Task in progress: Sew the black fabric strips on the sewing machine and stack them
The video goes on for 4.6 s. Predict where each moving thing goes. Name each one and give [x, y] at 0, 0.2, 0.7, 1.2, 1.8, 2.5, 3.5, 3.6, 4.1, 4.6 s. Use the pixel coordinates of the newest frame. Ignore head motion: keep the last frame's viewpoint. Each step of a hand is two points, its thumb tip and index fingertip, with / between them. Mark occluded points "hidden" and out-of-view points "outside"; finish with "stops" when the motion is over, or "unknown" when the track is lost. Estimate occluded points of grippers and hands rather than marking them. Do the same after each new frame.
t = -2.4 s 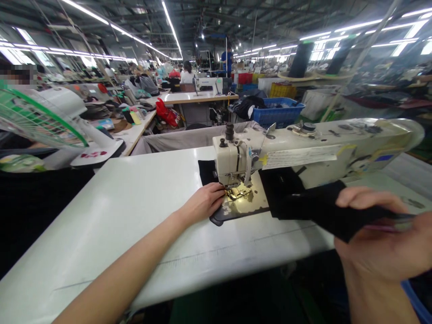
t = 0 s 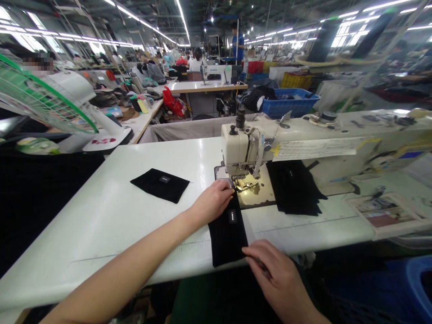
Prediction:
black fabric strip with label: [227, 229] [227, 223] [227, 223] [227, 221] [227, 210] [226, 206] [223, 189] [222, 187] [220, 179] [218, 172]
left hand: [232, 194]/[234, 196] [231, 192]/[233, 193] [232, 190]/[235, 191] [230, 190]/[235, 189] [238, 250]/[244, 245] [239, 248]/[244, 239] [235, 224]/[240, 218] [235, 221]/[240, 216] [233, 211]/[237, 207] [231, 200]/[236, 197]
right hand: [254, 257]/[242, 252] [255, 250]/[242, 245] [254, 248]/[244, 244] [253, 247]/[243, 246] [261, 258]/[242, 243] [256, 248]/[239, 238] [250, 221]/[237, 214] [249, 220]/[237, 213] [247, 209]/[236, 203] [247, 206]/[237, 197]

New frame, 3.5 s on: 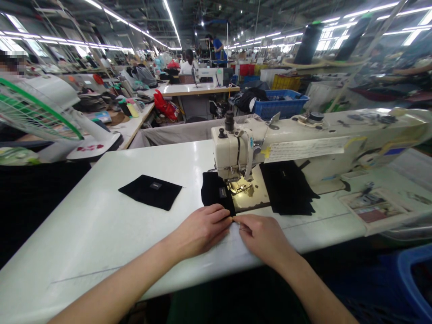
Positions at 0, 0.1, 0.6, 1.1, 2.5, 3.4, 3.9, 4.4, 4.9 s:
black fabric strip with label: [217, 193] [216, 191] [214, 184] [211, 177] [208, 170] [188, 179] [158, 178] stops
black fabric strip with label: hidden hidden hidden [289, 187] [285, 183] [287, 188] [288, 185] [276, 227] [253, 268]
small metal thread snips: hidden hidden hidden hidden [283, 199] [300, 198] [293, 202] [297, 221] [303, 253]
left hand: [229, 230]/[234, 224] [229, 227]/[234, 222] [227, 217]/[231, 212] [225, 206]/[230, 202] [221, 195]/[226, 189] [183, 204]/[195, 197] [178, 200]/[185, 197] [279, 208]/[278, 202] [235, 258]/[249, 255]
right hand: [245, 226]/[231, 219] [244, 225]/[231, 218] [242, 214]/[230, 208] [241, 210]/[231, 202] [272, 196]/[277, 187] [288, 192]/[291, 191] [294, 199]/[288, 197] unknown

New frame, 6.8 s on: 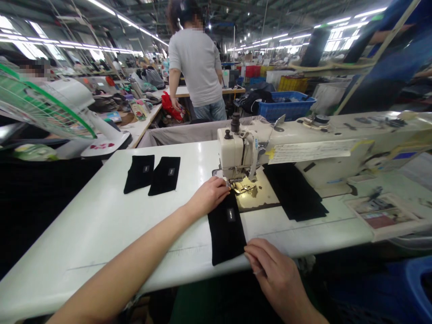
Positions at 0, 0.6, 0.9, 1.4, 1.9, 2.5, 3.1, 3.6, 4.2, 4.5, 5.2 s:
black fabric strip with label: [226, 228] [226, 227] [225, 226] [225, 215] [225, 213] [223, 193] [220, 178] [216, 170] [214, 166] [211, 166] [203, 182]
small metal thread snips: hidden hidden [252, 266] [256, 279] [254, 270] [246, 236] hidden hidden [245, 221] [245, 223] [313, 193]
left hand: [230, 192]/[230, 193] [229, 192]/[230, 193] [228, 191]/[230, 191] [239, 253]/[243, 250] [236, 260]/[244, 250] [234, 232]/[240, 225] [229, 212]/[235, 208] [228, 198]/[233, 195] [228, 193]/[233, 191] [227, 193]/[232, 190] [212, 198]/[217, 193]
right hand: [253, 256]/[245, 253] [253, 256]/[243, 253] [255, 252]/[243, 253] [262, 267]/[243, 250] [262, 262]/[242, 247] [249, 232]/[238, 224] [242, 211]/[235, 207] [243, 208]/[235, 203] [250, 218]/[240, 209] [252, 222]/[241, 210] [303, 188]/[312, 185]

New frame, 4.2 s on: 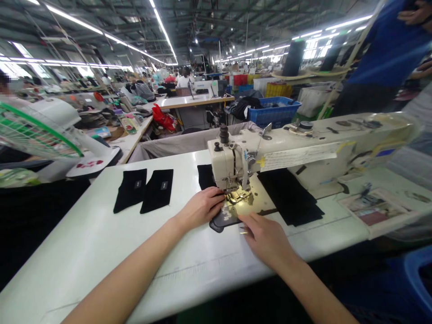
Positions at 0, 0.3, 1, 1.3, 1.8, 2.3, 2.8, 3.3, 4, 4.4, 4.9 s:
black fabric strip with label: [207, 179] [206, 179] [203, 194] [205, 197] [202, 202] [206, 231] [201, 234] [202, 234] [155, 192] [148, 181] [146, 188]
black fabric strip with label: hidden hidden hidden hidden hidden hidden hidden [289, 199] [289, 199] [282, 192] [314, 252]
small metal thread snips: [244, 232] [245, 234] [308, 196] [311, 195] [313, 198] [246, 243] [249, 246] [249, 239] [277, 235] [293, 204] [364, 269]
left hand: [225, 204]/[229, 201] [223, 204]/[229, 200] [209, 211]/[213, 204] [200, 192]/[191, 192] [198, 195]/[191, 200] [192, 216]/[191, 211] [185, 212]/[184, 209] [184, 213]/[185, 210] [156, 172]/[148, 165] [164, 183]/[154, 177] [270, 279]/[276, 229]
right hand: [249, 228]/[239, 219] [252, 232]/[239, 220] [298, 192]/[306, 188] [300, 192]/[304, 191] [298, 193]/[300, 191] [226, 251]/[224, 238] [229, 259]/[227, 238] [229, 243]/[230, 246] [261, 227]/[259, 230] [290, 204]/[290, 202] [324, 254]/[308, 235]

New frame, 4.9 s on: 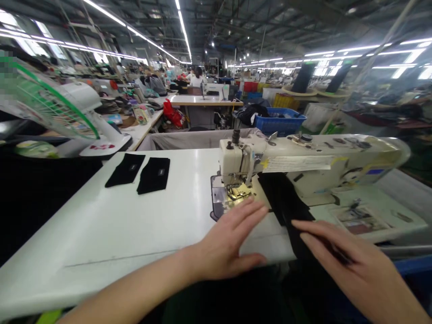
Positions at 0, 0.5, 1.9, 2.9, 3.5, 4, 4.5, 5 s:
black fabric strip with label: [300, 236] [247, 252] [226, 228] [225, 227] [225, 216] [225, 213] [224, 203] [222, 193]
small metal thread snips: [337, 253] hidden [253, 275] [247, 270] [249, 277] [249, 267] [244, 246] [240, 229]
left hand: [262, 257]/[272, 217] [224, 231]/[224, 232] [228, 200]/[230, 199] [227, 198]/[230, 196] [236, 251]/[239, 250] [233, 259]/[241, 252] [233, 246]/[240, 238] [231, 231]/[237, 225]

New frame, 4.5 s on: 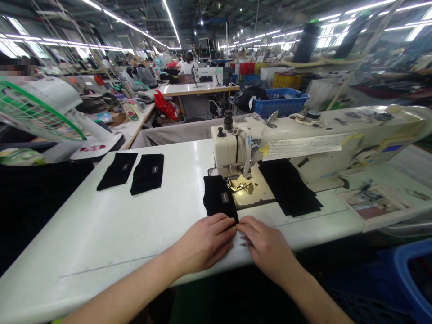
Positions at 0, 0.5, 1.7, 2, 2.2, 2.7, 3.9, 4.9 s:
black fabric strip with label: [219, 200] [217, 189] [209, 169] [208, 167] [209, 167] [206, 167] [175, 167] [175, 167]
black fabric strip with label: hidden [289, 187] [286, 186] [287, 188] [289, 188] [290, 190] [273, 244] [243, 262]
small metal thread snips: [246, 241] [240, 224] [314, 188] [315, 191] [315, 188] [316, 189] [337, 283] [294, 277]
left hand: [233, 243]/[241, 234] [230, 228]/[237, 220] [225, 197]/[230, 193] [225, 193]/[230, 190] [225, 193]/[229, 191] [223, 194]/[228, 187] [282, 248]/[287, 227] [239, 259]/[248, 228]
right hand: [253, 239]/[235, 230] [245, 220]/[232, 216] [305, 182]/[303, 184] [298, 182]/[301, 182] [301, 186]/[302, 179] [302, 187]/[303, 189] [304, 238]/[290, 215] [266, 256]/[254, 246]

